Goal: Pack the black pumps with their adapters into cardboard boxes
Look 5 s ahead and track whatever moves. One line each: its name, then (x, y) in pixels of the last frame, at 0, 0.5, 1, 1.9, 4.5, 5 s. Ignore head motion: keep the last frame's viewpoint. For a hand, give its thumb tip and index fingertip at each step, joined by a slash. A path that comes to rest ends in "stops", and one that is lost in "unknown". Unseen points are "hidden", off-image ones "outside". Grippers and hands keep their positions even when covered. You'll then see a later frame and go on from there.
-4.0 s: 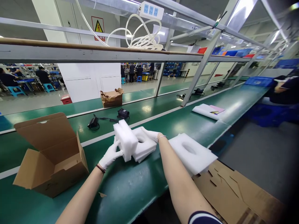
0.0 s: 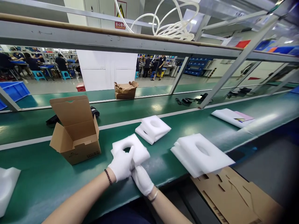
brown cardboard box: (77, 136) (77, 136) (55, 134) (30, 135) stops
black pump: (95, 113) hidden hidden (83, 106) (74, 182) (71, 181)
white foam insert with hole: hidden (145, 145) hidden hidden (87, 174) (87, 162)
white foam insert with hole: hidden (153, 152) hidden hidden (139, 159) (139, 159)

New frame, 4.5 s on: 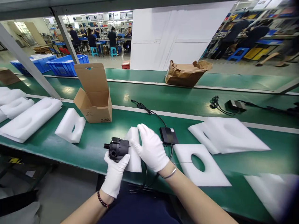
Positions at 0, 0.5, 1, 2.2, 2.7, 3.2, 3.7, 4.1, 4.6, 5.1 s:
black pump: (118, 149) (118, 148) (115, 151) hidden (126, 159) (121, 150) (124, 154) (123, 153) (108, 141) (97, 94)
black power adapter with cable: (169, 136) (169, 136) (169, 136) (169, 136) (153, 158) (157, 156) (161, 153) (165, 151) (165, 151) (110, 124)
white foam insert with hole: (71, 126) (71, 126) (105, 151) (107, 145) (112, 158) (113, 160) (113, 159) (112, 160) (91, 143) (86, 91)
white foam insert with hole: (134, 151) (134, 139) (131, 136) (139, 148) (140, 149) (139, 151) (139, 152) (138, 150) (122, 135) (106, 89)
left hand: (128, 152)/(112, 147) (70, 135)/(51, 122) (111, 169)/(108, 144) (145, 159)/(134, 139) (142, 152)/(135, 140) (135, 135)/(133, 128) (131, 133)/(128, 132) (115, 130)/(116, 130) unknown
right hand: (129, 140)/(133, 132) (119, 157)/(117, 157) (113, 161)/(112, 160) (153, 201)/(148, 196) (143, 127)/(141, 124) (118, 157)/(128, 151) (133, 127)/(135, 129) (140, 147)/(137, 131) (122, 132)/(122, 121) unknown

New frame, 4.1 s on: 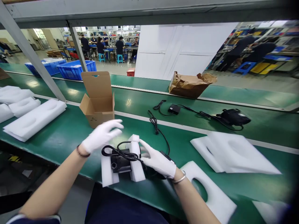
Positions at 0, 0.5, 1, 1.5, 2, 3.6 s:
brown cardboard box: (99, 105) (99, 105) (99, 105) (99, 105) (99, 105) (110, 128)
black pump: (121, 162) (106, 149) (100, 100) (99, 106) stops
black power adapter with cable: (164, 163) (164, 163) (110, 130) (114, 135) (118, 133) (124, 131)
white foam insert with hole: (109, 169) (88, 150) (87, 96) (100, 127) stops
white foam insert with hole: (136, 160) (121, 144) (109, 96) (115, 110) stops
right hand: (139, 158)/(136, 139) (120, 140)/(122, 128) unknown

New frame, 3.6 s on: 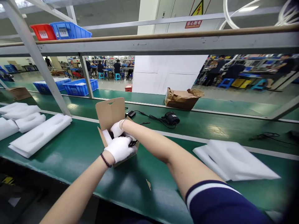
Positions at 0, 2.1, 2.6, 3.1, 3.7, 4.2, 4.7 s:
left hand: (134, 146)/(131, 143) (114, 135)/(120, 127) (106, 136)/(101, 121) (121, 150)/(126, 138) (119, 145)/(117, 134) (112, 145)/(105, 139) (115, 151)/(113, 147)
right hand: (111, 138)/(113, 134) (124, 139)/(121, 133) (123, 146)/(119, 137) unknown

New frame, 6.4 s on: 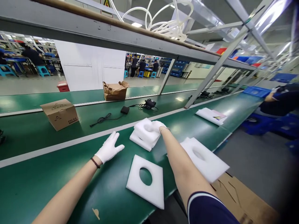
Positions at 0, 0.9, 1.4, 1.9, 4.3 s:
small stack of white foam inserts: (146, 133) (130, 138) (93, 161) (86, 172) (149, 138)
left hand: (122, 144)/(119, 133) (127, 134)/(122, 125) (89, 177)/(63, 157) (81, 181)/(68, 162) (144, 165)/(131, 154)
right hand: (148, 130)/(151, 127) (137, 128)/(135, 123) (101, 168)/(113, 150) (94, 196)/(109, 176) (241, 192)/(230, 192)

